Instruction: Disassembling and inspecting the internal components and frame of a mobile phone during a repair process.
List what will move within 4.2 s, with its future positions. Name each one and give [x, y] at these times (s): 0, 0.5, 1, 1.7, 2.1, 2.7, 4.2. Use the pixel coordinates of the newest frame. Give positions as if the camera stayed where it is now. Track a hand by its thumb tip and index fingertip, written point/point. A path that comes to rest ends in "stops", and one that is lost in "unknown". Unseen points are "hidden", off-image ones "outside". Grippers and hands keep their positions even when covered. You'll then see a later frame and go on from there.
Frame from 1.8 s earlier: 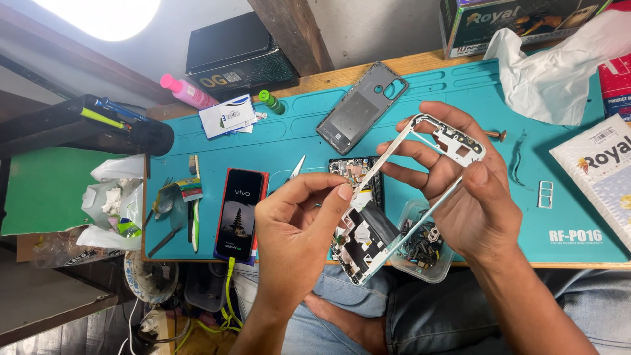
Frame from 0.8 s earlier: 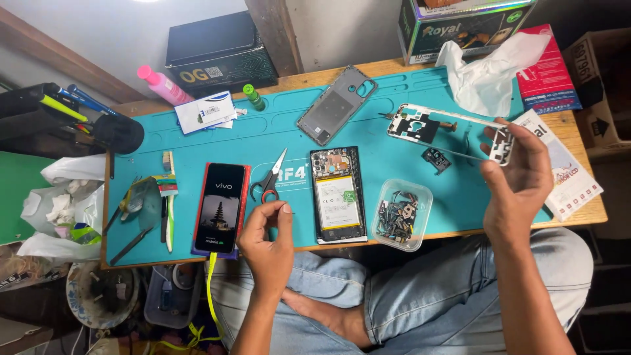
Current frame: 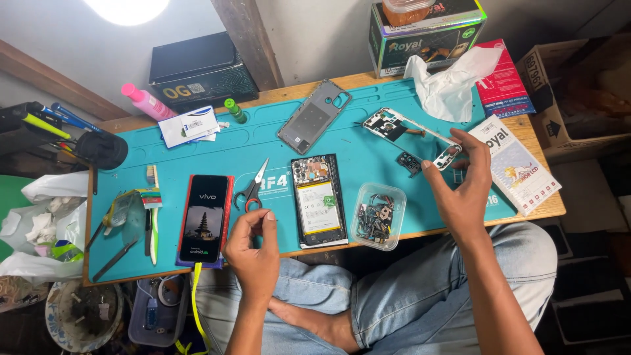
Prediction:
left hand: [272, 219]/[271, 215] [273, 218]/[272, 214] [274, 218]/[272, 213] [273, 217]/[270, 214] [270, 216]/[269, 212] [262, 222]/[262, 217] [255, 229]/[255, 223]
right hand: [426, 167]/[450, 131] [429, 166]/[445, 138] [491, 162]/[509, 147] [469, 168]/[466, 159] [492, 300]/[485, 288] outside/[258, 354] [307, 152]/[305, 144]

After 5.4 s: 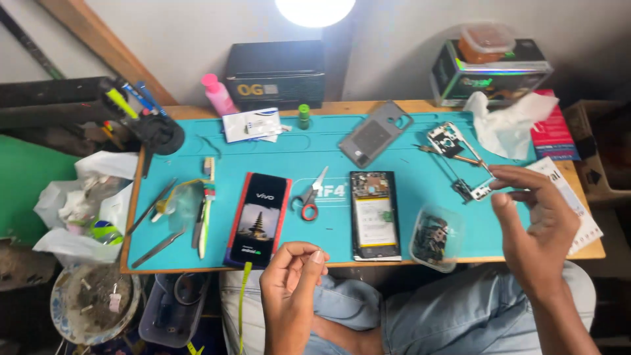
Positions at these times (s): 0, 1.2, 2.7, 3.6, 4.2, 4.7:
left hand: [322, 261]/[322, 256] [464, 245]/[461, 223] [473, 274]/[458, 225] [469, 274]/[452, 230] [471, 276]/[449, 235] [468, 270]/[449, 220]
right hand: [492, 200]/[497, 177] [463, 274]/[470, 202] [451, 279]/[465, 203] stops

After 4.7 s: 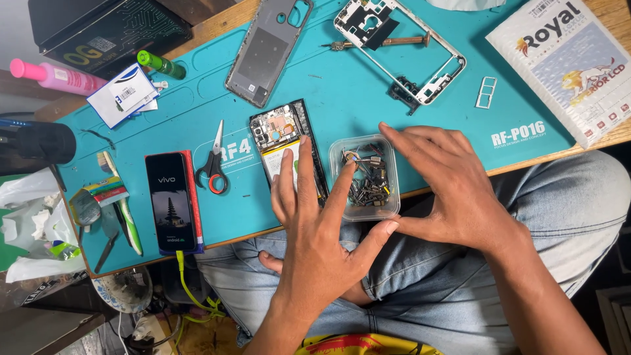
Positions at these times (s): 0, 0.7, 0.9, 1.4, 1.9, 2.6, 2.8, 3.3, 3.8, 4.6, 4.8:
left hand: [392, 224]/[357, 164] [389, 221]/[354, 167] [390, 219]/[353, 167] [389, 219]/[352, 175] [394, 217]/[351, 164] [389, 228]/[356, 185] [381, 223]/[348, 180] [380, 221]/[345, 178] [371, 223]/[343, 182] [387, 229]/[360, 179] [384, 231]/[358, 188]
right hand: [382, 230]/[383, 129] [379, 228]/[384, 128] [380, 228]/[383, 127] [374, 229]/[384, 128] [373, 222]/[391, 134] stops

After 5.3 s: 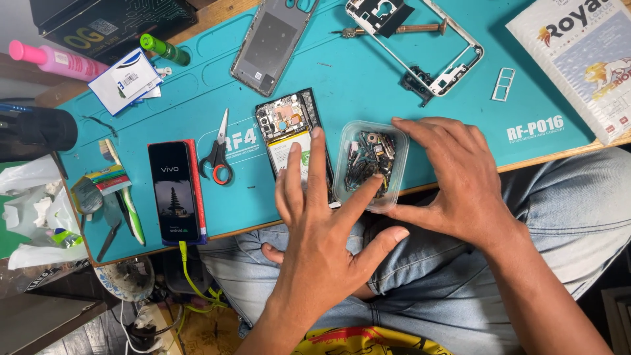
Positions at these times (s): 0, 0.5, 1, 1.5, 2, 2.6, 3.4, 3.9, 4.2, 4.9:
left hand: [401, 229]/[379, 178] [397, 224]/[373, 169] [395, 219]/[364, 158] [394, 218]/[368, 174] [411, 224]/[392, 169] [410, 222]/[391, 168] [412, 227]/[388, 172] [359, 175]/[367, 167] [351, 190]/[371, 170] [361, 174]/[365, 165]
right hand: [376, 212]/[396, 121] [378, 209]/[394, 116] [375, 209]/[394, 115] [376, 208]/[394, 116] [378, 212]/[394, 117] [377, 215]/[397, 117] [384, 208]/[397, 117] stops

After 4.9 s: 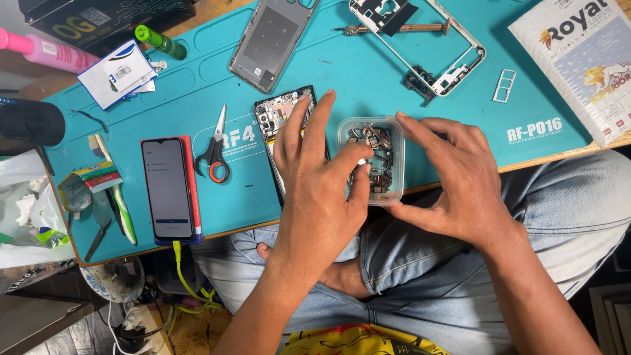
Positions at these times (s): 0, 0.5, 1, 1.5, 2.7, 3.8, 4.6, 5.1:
tiny silver side button: hidden hidden hidden hidden hidden [349, 180] [361, 190] [362, 192]
left hand: [363, 172]/[367, 164] [370, 163]/[370, 153] [375, 168]/[368, 161] [377, 169]/[366, 162] [368, 170]/[366, 165] [343, 189]/[349, 173] [355, 200]/[358, 185] [355, 204]/[358, 189]

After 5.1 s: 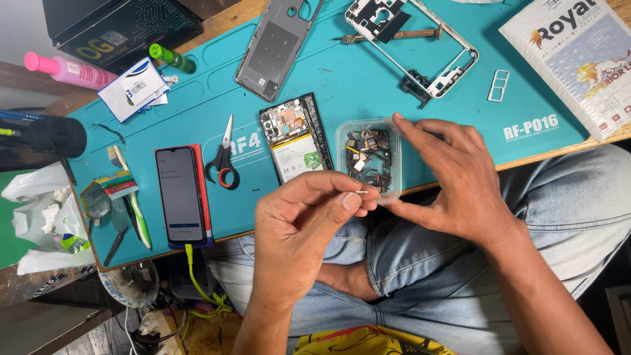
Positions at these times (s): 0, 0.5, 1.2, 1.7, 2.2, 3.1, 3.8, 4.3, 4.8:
white phone midframe: [412, 41] [412, 41] [412, 41] [401, 17] [358, 181] [339, 205] [333, 210] [336, 208] [326, 210]
clear plastic tub of spare parts: [369, 161] [360, 174] stops
tiny silver side button: [361, 192] [351, 202] [300, 232] [273, 243] [243, 237] [293, 198] stops
left hand: [354, 204]/[357, 189] [346, 215]/[349, 200] [293, 245]/[298, 231] [268, 256]/[274, 241] [239, 249]/[238, 235] [283, 213]/[286, 199] [288, 210]/[287, 194] [285, 213]/[292, 200] [287, 206]/[289, 198]
right hand: [387, 204]/[398, 118] [385, 227]/[409, 121] [438, 98]/[469, 29] [488, 82]/outside [422, 142]/[400, 52] [372, 180]/[357, 88] [356, 193]/[342, 99] [357, 198]/[348, 97] [334, 217]/[337, 106]

